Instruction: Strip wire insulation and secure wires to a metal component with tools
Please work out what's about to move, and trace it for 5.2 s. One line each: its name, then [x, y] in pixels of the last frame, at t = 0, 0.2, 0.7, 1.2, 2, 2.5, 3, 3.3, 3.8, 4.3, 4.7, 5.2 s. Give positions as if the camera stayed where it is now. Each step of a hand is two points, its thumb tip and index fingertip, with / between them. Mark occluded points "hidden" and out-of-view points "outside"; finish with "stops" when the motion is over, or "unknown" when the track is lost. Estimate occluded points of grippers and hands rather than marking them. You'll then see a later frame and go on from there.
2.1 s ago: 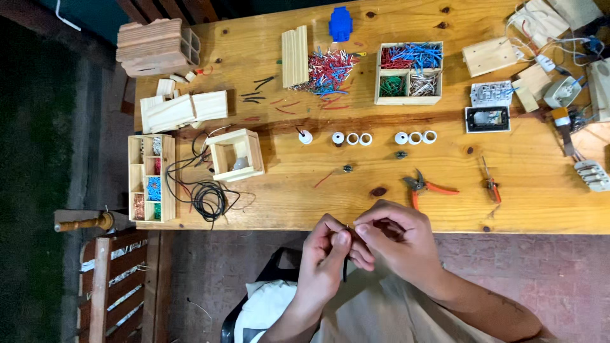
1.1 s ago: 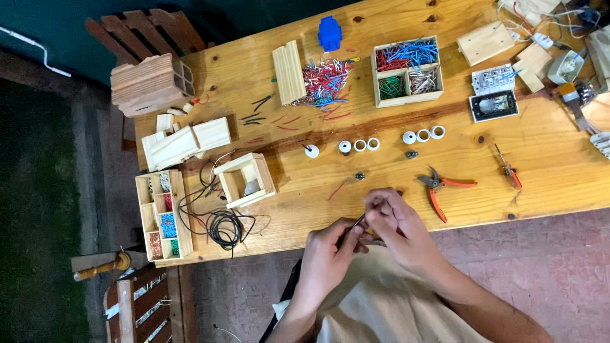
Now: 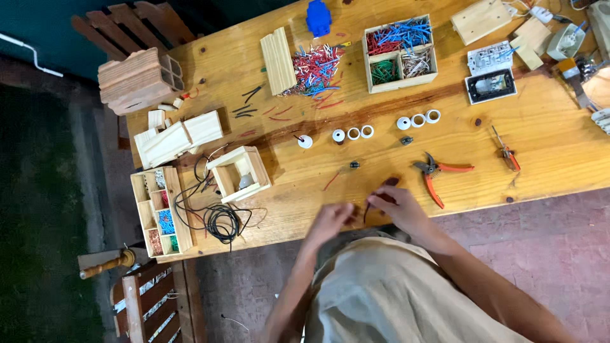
short black wire: [367, 208] [353, 201] [340, 184] [337, 183] [335, 184] [336, 183] [337, 183] [337, 183] [340, 179] [347, 183] [365, 194] [369, 202]
left hand: [356, 208]/[359, 213] [329, 186]/[327, 180] [332, 188]/[331, 184] [335, 189]/[334, 181] [335, 188]/[332, 182] [331, 188]/[329, 181] [332, 188]/[327, 183] [332, 187]/[326, 183] [330, 189]/[325, 186] [332, 199]/[340, 184] [358, 201]/[363, 198] [362, 210]/[370, 207]
right hand: [370, 199]/[371, 197] [349, 195]/[353, 192] [338, 177]/[343, 175] [336, 180]/[336, 176] [335, 180]/[336, 177] [338, 185]/[343, 181] [338, 186]/[343, 183] [337, 187]/[343, 183] [338, 185]/[343, 182] [361, 196]/[358, 200] [372, 198]/[371, 196] [374, 206]/[372, 204]

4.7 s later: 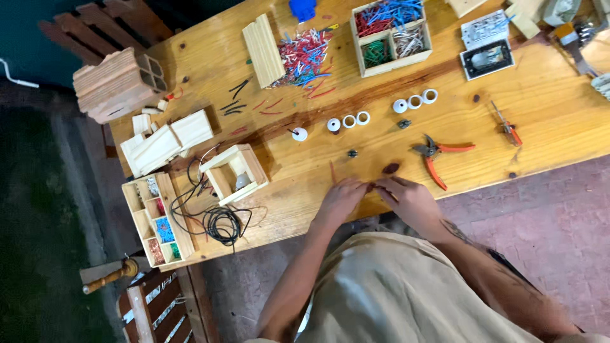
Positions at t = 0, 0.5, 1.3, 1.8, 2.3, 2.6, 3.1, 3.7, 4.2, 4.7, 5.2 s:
short black wire: [372, 185] [377, 193] [322, 200] [325, 204] [329, 204] [332, 206] [343, 204] [354, 208] [363, 219] [372, 218] [369, 226]
orange-handled cutters: [435, 153] [435, 153] [425, 172] [358, 210] [357, 212] [359, 213] [371, 210] [383, 213] [396, 220] [407, 220] [406, 219]
left hand: [364, 192]/[369, 188] [371, 202]/[378, 198] [321, 201]/[330, 205] [321, 201]/[331, 205] [327, 208]/[334, 211] [332, 208]/[339, 214] [345, 206]/[352, 210] [353, 205]/[366, 213] [365, 211]/[380, 221] [374, 210]/[391, 220] [373, 213]/[382, 229]
right hand: [380, 189]/[379, 187] [383, 197]/[382, 195] [429, 187]/[432, 176] [362, 235]/[363, 211] [362, 237]/[359, 211] [364, 238]/[362, 212] [373, 232]/[376, 215] [388, 233]/[388, 220] [404, 244]/[402, 227] [415, 243]/[416, 233] [416, 243]/[414, 230]

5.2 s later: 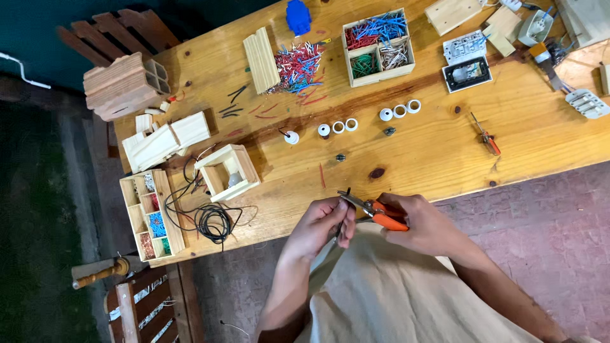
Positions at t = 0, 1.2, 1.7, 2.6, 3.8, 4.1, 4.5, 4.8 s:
short black wire: [342, 215] [338, 222] [336, 236] [345, 218] [332, 250] [346, 207] [331, 248] [339, 256]
orange-handled cutters: [376, 211] [378, 228] [380, 231] [411, 159] stops
left hand: [346, 203]/[354, 219] [343, 226]/[353, 235] [337, 226]/[345, 243] [355, 221]/[360, 222] [341, 265]/[337, 246] [339, 210]/[344, 205] [345, 237]/[348, 247] [345, 242]/[348, 257]
right hand: [386, 234]/[385, 221] [383, 251]/[378, 236] [388, 254]/[381, 240] [402, 167]/[426, 157] [353, 240]/[347, 231] [352, 210]/[345, 201] [355, 229]/[350, 228] [360, 234]/[353, 227]

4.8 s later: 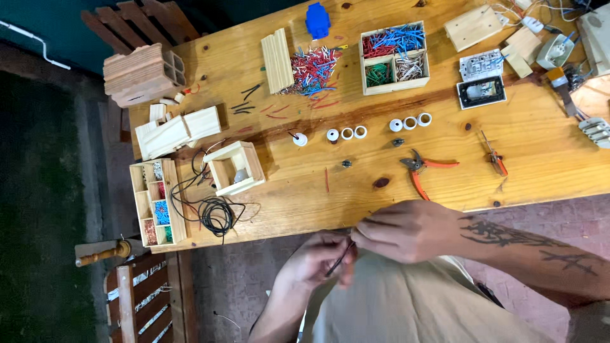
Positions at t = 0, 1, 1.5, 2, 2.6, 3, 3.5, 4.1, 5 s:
short black wire: [339, 259] [381, 263] [292, 256] [196, 260] [151, 252] [197, 235] [313, 244] [324, 202] [429, 158]
left hand: [346, 246]/[347, 261] [382, 245]/[389, 260] [285, 243]/[293, 234] [185, 250]/[198, 242] [146, 250]/[157, 246] [206, 230]/[206, 231] [309, 227]/[322, 242] [320, 187]/[326, 198] [361, 173]/[356, 150]
right hand: [363, 240]/[356, 232] [423, 205]/[408, 196] [340, 202]/[335, 200] [160, 197]/[163, 195] [124, 236]/[131, 233] [193, 221]/[196, 222] [318, 208]/[313, 212] [333, 219]/[328, 208] [420, 175]/[421, 169]

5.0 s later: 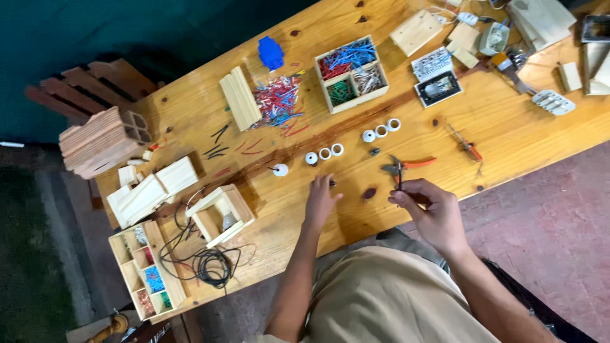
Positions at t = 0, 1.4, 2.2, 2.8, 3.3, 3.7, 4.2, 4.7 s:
short black wire: [399, 178] [390, 274] [399, 254] [416, 249] [407, 263] [407, 268] [397, 239] [380, 233]
small metal socket component: [332, 183] [346, 272] [343, 225] [355, 257] [363, 259] [365, 260] [369, 250] [366, 260]
left hand: [341, 195]/[332, 174] [359, 259]/[334, 265] [364, 227]/[346, 223] [369, 261]/[362, 238] [383, 255]/[372, 239] [384, 256]/[366, 239] [384, 252]/[370, 236] [375, 268]/[375, 249]
right hand: [395, 196]/[395, 190] [374, 287]/[372, 273] [380, 267]/[380, 254] [396, 254]/[387, 245] [386, 268]/[385, 254] [387, 273]/[382, 256] [382, 244]/[375, 236] [374, 245]/[376, 244]

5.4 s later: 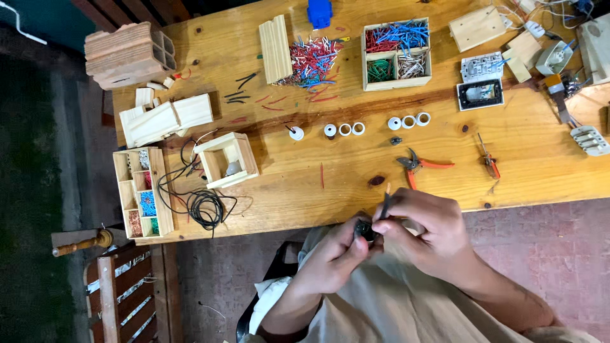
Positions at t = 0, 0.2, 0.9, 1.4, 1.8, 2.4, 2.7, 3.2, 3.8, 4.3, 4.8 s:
short black wire: [385, 205] [383, 203] [373, 200] [396, 239] [413, 246] [413, 213] [411, 216] [403, 222] [412, 222] [404, 212] [404, 209]
small metal socket component: [365, 231] [367, 235] [358, 230] [360, 245] [370, 241] [338, 247] [340, 254] [332, 249] [333, 251] [331, 247] [338, 242]
left hand: [362, 242]/[375, 245] [358, 241]/[382, 239] [348, 235]/[369, 239] [376, 256]/[366, 238] [385, 250]/[373, 234] [383, 241]/[354, 239] [378, 235]/[354, 246] [373, 237]/[349, 251] [374, 235]/[350, 249] [371, 227]/[344, 242] [371, 219]/[352, 235]
right hand: [377, 225]/[377, 222] [375, 227]/[377, 230] [367, 219]/[367, 228] [382, 244]/[378, 235] [388, 242]/[388, 232] [388, 225]/[386, 223] [384, 229]/[384, 227] [383, 231]/[376, 233] [379, 229]/[379, 208] [384, 227]/[402, 179] [380, 220]/[382, 210]

